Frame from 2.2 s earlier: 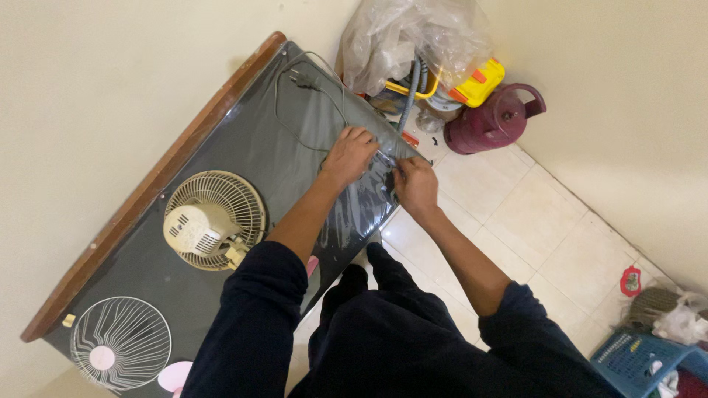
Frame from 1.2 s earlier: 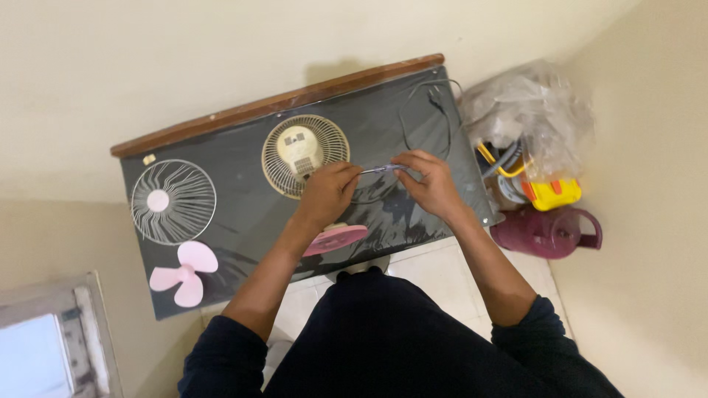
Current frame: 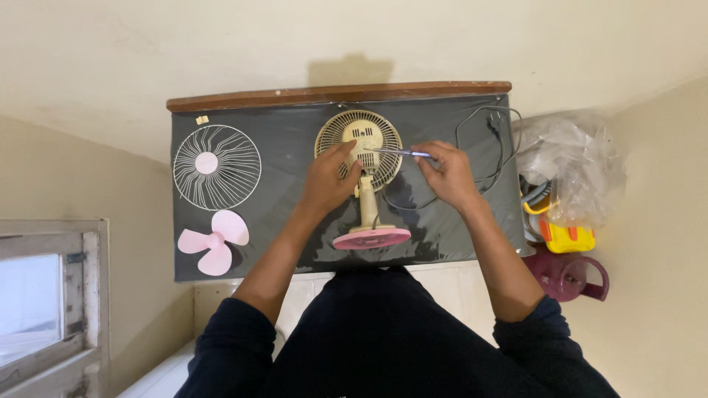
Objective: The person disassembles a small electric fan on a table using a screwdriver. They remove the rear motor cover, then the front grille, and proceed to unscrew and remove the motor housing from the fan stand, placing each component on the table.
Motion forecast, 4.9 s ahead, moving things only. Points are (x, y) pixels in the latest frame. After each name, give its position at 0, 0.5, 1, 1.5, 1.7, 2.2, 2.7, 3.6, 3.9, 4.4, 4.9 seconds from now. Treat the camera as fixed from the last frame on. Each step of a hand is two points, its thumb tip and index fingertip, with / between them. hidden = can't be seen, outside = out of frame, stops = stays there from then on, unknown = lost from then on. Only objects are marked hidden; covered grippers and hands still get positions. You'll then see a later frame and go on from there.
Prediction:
blue-handled screwdriver: (405, 153) (406, 129) (393, 118) (388, 118) (386, 118) (378, 116) (373, 113) (370, 120) stops
left hand: (360, 163)/(355, 141) (369, 155)/(349, 128) stops
right hand: (416, 158)/(412, 147) (419, 136)/(415, 126) (412, 121)/(405, 113) (408, 119)/(398, 111) (406, 120)/(395, 112) (391, 114)/(381, 114) (373, 110)/(375, 104) (372, 113)/(377, 110) (371, 117)/(366, 109) (379, 116)/(370, 112) (378, 118)/(369, 114)

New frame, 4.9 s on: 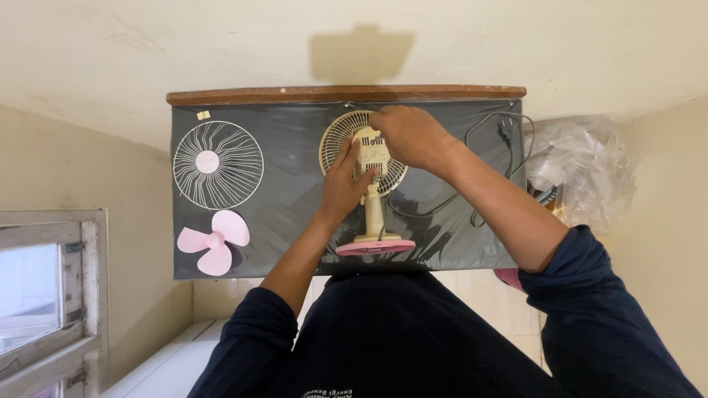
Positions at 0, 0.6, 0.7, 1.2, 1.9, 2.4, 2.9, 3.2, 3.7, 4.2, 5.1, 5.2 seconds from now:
right hand: (390, 135)/(381, 129) (389, 133)/(379, 125) (384, 135)/(385, 124) (384, 137)/(386, 127) (388, 134)/(386, 132) (385, 137)/(389, 131) (386, 137)/(384, 130) (391, 136)/(384, 132) (388, 138)/(387, 132) (385, 134)/(391, 130) (391, 138)/(389, 130) (388, 135)/(395, 133)

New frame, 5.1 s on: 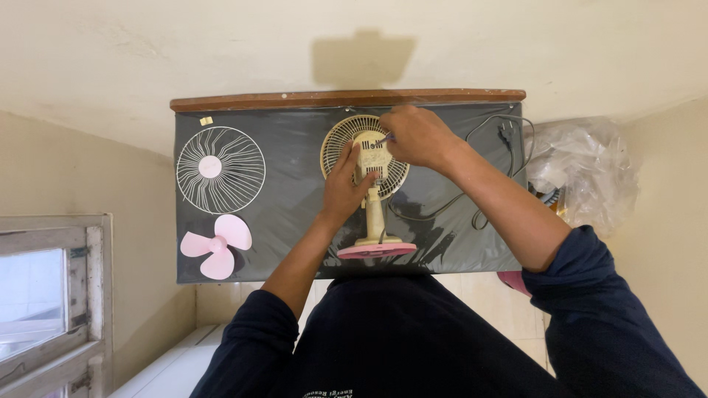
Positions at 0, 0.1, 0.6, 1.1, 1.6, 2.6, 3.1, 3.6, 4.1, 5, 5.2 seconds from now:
blue-handled screwdriver: (387, 138) (384, 138) (382, 139) (382, 140) (380, 140) (390, 140) (441, 177) (436, 181) (425, 171) (428, 165) (428, 165)
right hand: (392, 141)/(389, 133) (389, 138)/(396, 136) (385, 142)/(381, 131) (394, 141)/(384, 132) (390, 142)/(381, 136) (400, 143)/(399, 137) (444, 182)/(447, 174) (434, 189)/(440, 187) (423, 181)/(430, 181) (382, 161)/(392, 134) (379, 162)/(390, 131)

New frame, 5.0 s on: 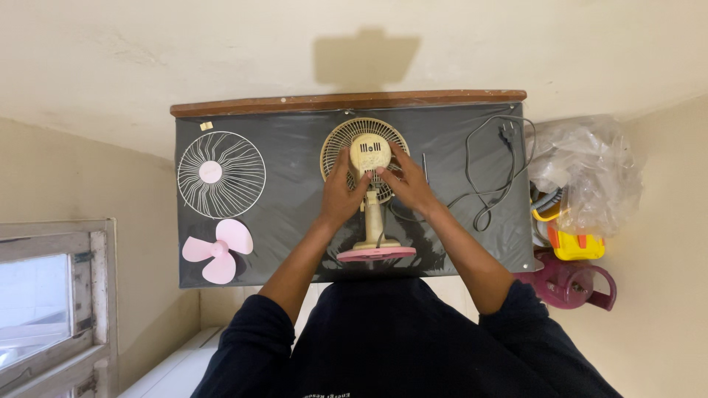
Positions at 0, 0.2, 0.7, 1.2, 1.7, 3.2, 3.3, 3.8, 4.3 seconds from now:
cream vented motor cover: (371, 155) (371, 154) (372, 153) (371, 153) (371, 153) (367, 151) (363, 154) (342, 169) (329, 196)
left hand: (369, 173)/(345, 147) (370, 174)/(346, 149) (369, 172)/(348, 148) (370, 173)/(347, 148) (369, 173)/(348, 148) (364, 173)/(342, 144) (360, 175)/(337, 145) (340, 192)/(319, 156) (323, 218)/(304, 186)
right hand: (379, 169)/(389, 141) (375, 170)/(387, 138) (377, 170)/(387, 138) (378, 170)/(387, 139) (378, 168)/(387, 139) (380, 164)/(388, 134) (377, 168)/(381, 137) (350, 192)/(364, 151) (337, 217)/(346, 176)

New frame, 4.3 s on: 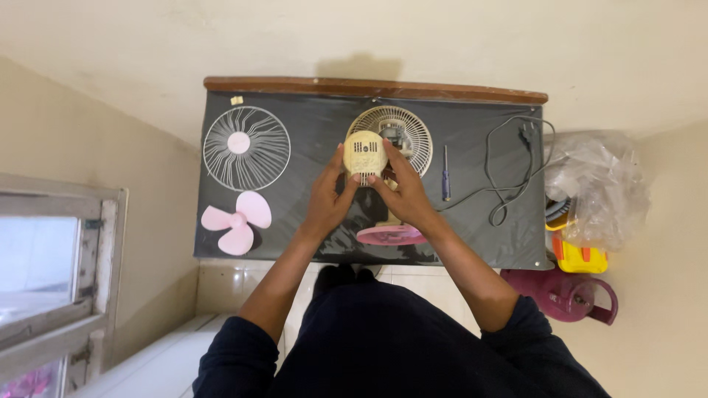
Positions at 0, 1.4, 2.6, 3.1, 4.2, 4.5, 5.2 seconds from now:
cream vented motor cover: (365, 156) (308, 131) (306, 112) stops
left hand: (357, 176)/(341, 143) (295, 145)/(282, 117) (295, 122)/(283, 97) (295, 116)/(283, 89) (316, 167)/(314, 143) (347, 174)/(344, 149) (385, 154)/(372, 126)
right hand: (370, 178)/(383, 138) (309, 146)/(325, 115) (306, 125)/(321, 94) (305, 120)/(319, 90) (349, 161)/(358, 138) (389, 170)/(398, 151) (402, 156)/(415, 121)

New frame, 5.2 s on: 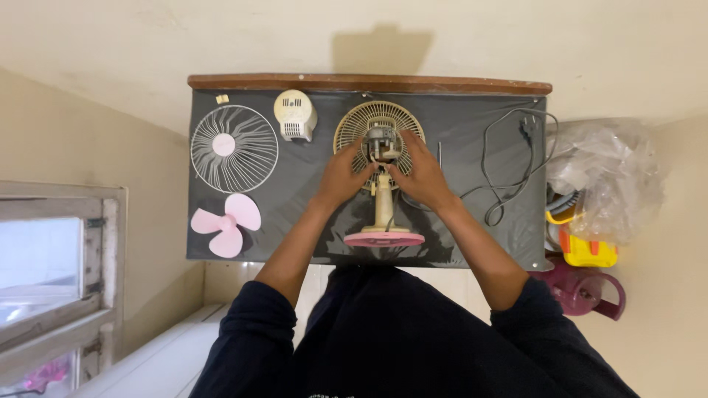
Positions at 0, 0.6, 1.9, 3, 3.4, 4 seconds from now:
left hand: (374, 165)/(360, 135) (374, 164)/(365, 127) (369, 158)/(360, 131) (361, 154)/(340, 128) (361, 153)/(339, 128) (368, 141)/(347, 110)
right hand: (391, 167)/(404, 130) (379, 163)/(391, 124) (395, 153)/(404, 125) (400, 149)/(420, 128) (401, 150)/(422, 131) (416, 139)/(441, 107)

